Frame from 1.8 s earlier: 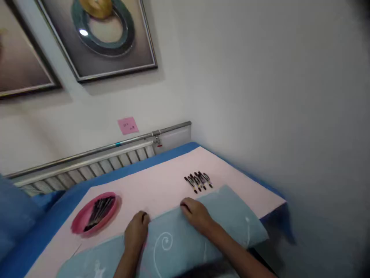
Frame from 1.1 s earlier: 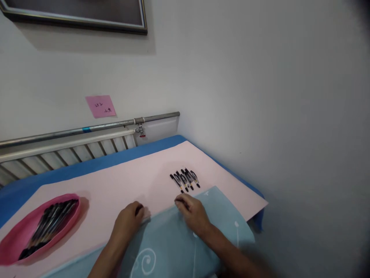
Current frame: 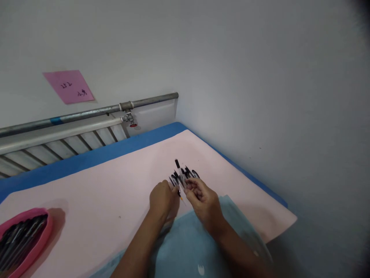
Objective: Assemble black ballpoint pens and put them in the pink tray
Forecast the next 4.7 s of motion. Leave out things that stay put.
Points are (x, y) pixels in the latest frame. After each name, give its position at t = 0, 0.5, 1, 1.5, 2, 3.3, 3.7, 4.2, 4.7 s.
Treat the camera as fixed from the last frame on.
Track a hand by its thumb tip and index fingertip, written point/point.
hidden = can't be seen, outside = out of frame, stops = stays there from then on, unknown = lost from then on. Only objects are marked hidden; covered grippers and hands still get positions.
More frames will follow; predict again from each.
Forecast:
clear pen barrel with black grip: (180, 174) (182, 174) (170, 189) (162, 203) (162, 204) (164, 188) (152, 193) (150, 193) (147, 193)
thin black ink refill: (172, 184) (159, 184) (143, 185) (130, 184) (132, 184) (165, 178) (154, 185) hidden hidden
small silver pen tip: hidden hidden hidden hidden hidden (179, 196) (177, 192) (152, 186) (149, 189)
left hand: (175, 186)/(169, 189) (173, 189)/(169, 188) (144, 185)/(145, 183) (131, 182)/(129, 177) (137, 184)/(135, 179) (163, 190)/(163, 191) (152, 195)/(155, 191) (149, 193)/(155, 192) (147, 192)/(152, 193)
right hand: (186, 188)/(185, 181) (188, 190)/(185, 182) (181, 203)/(174, 196) (175, 212)/(165, 207) (175, 213)/(166, 208) (181, 196)/(178, 195) (177, 194)/(175, 195) (155, 184)/(152, 184) (151, 186)/(149, 188)

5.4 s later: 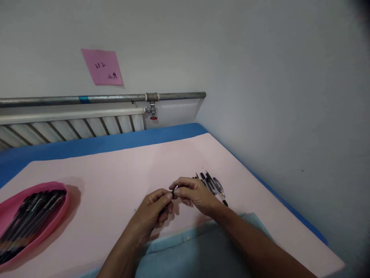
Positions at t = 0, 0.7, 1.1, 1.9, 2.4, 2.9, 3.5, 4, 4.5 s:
clear pen barrel with black grip: (171, 196) (171, 195) (170, 196) (168, 190) (170, 193) (171, 195) (140, 185) (19, 212) hidden
clear pen cap with black clip: hidden hidden hidden (194, 185) (185, 185) (183, 176) (150, 176) hidden hidden
left hand: (172, 192)/(173, 199) (172, 191)/(175, 197) (172, 192)/(175, 200) (170, 192)/(172, 190) (172, 194)/(175, 196) (175, 195)/(177, 197) (143, 184)/(146, 184) (21, 208)/(26, 208) unknown
right hand: (174, 191)/(170, 187) (174, 186)/(175, 188) (173, 189)/(173, 187) (197, 173)/(194, 175) (191, 188)/(189, 187) (183, 177)/(184, 168) (183, 178)/(180, 172) (185, 177)/(182, 176) (209, 179)/(205, 182)

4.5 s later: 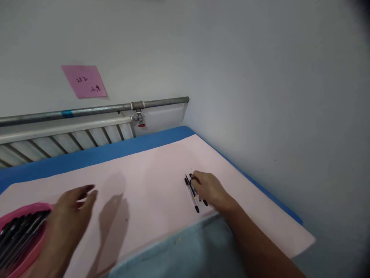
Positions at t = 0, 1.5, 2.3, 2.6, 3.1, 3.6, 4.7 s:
clear pen barrel with black grip: (192, 195) (154, 210) (161, 210) (164, 207) (164, 207) (158, 211) (161, 203)
thin black ink refill: (191, 188) (191, 197) (180, 178) (178, 178) (177, 180) (164, 190) (165, 191)
right hand: (195, 178)/(193, 182) (188, 178)/(184, 177) (185, 164)/(186, 160) (186, 164)/(187, 161) (183, 166)/(184, 163) (186, 168)/(183, 170) (201, 198)/(199, 201)

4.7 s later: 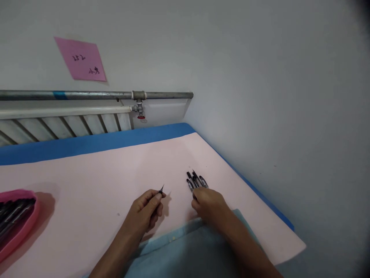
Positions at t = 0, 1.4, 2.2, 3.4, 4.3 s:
clear pen barrel with black grip: (157, 200) (168, 205) stops
left hand: (162, 192)/(165, 196) (174, 202)/(175, 214) (173, 201)/(175, 213) stops
right hand: (198, 197)/(196, 200) (175, 198)/(172, 196) stops

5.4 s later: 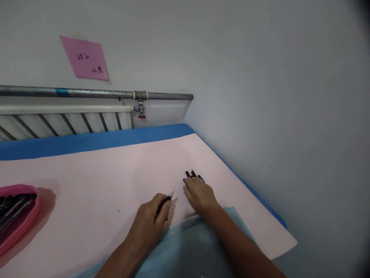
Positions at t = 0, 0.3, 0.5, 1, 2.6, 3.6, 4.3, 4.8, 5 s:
clear pen cap with black clip: (186, 184) (181, 186) (185, 180) (172, 191) hidden hidden hidden hidden hidden
clear pen barrel with black grip: (188, 175) (188, 175) (188, 175) (188, 175) (196, 180) (157, 209) (157, 208) (161, 195) (163, 196)
thin black ink refill: hidden hidden hidden hidden hidden (190, 181) (190, 176) (180, 168) (181, 169)
left hand: (170, 201)/(170, 208) (170, 202)/(171, 208) (170, 202)/(171, 210) (170, 201)/(171, 201) (125, 175)/(122, 172) (157, 186)/(160, 185) (164, 188)/(167, 191) (166, 190)/(165, 202) (166, 192)/(166, 204)
right hand: (187, 186)/(185, 183) (185, 189)/(182, 183) (184, 180)/(184, 171) (177, 188)/(173, 182) (200, 187)/(197, 188) (199, 190)/(195, 191) (191, 188)/(187, 182) (173, 177)/(174, 180) (174, 178)/(175, 179)

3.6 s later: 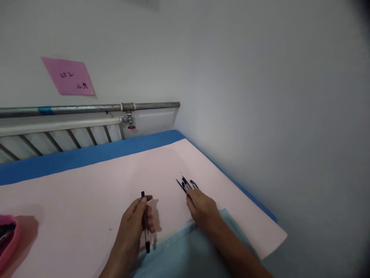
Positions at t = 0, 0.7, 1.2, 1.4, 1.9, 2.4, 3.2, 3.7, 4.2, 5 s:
clear pen barrel with black grip: (145, 222) (148, 219) (152, 208) (153, 208) (155, 209) (154, 210) (154, 209) (156, 210) (159, 211) (166, 217)
thin black ink refill: (182, 187) (180, 182) (169, 176) (170, 176) (170, 179) (162, 193) (159, 199) (160, 200) (164, 202) (172, 208)
small silver pen tip: hidden hidden hidden hidden hidden hidden (191, 197) (188, 195) (185, 193) (175, 203)
left hand: (147, 197)/(151, 196) (154, 198)/(159, 201) (156, 201)/(157, 212) (156, 202)/(157, 215) (158, 203)/(158, 217) (157, 204)/(160, 215) (158, 205)/(161, 213) (159, 206)/(162, 214) (163, 208)/(165, 218) (170, 215)/(170, 230)
right hand: (191, 195)/(187, 197) (182, 195)/(178, 189) (163, 186)/(164, 189) (164, 187)/(165, 188) (163, 193)/(163, 194) (172, 182)/(169, 175) (195, 192)/(194, 193) (190, 197)/(190, 198) (188, 195)/(183, 193) (177, 200)/(175, 198)

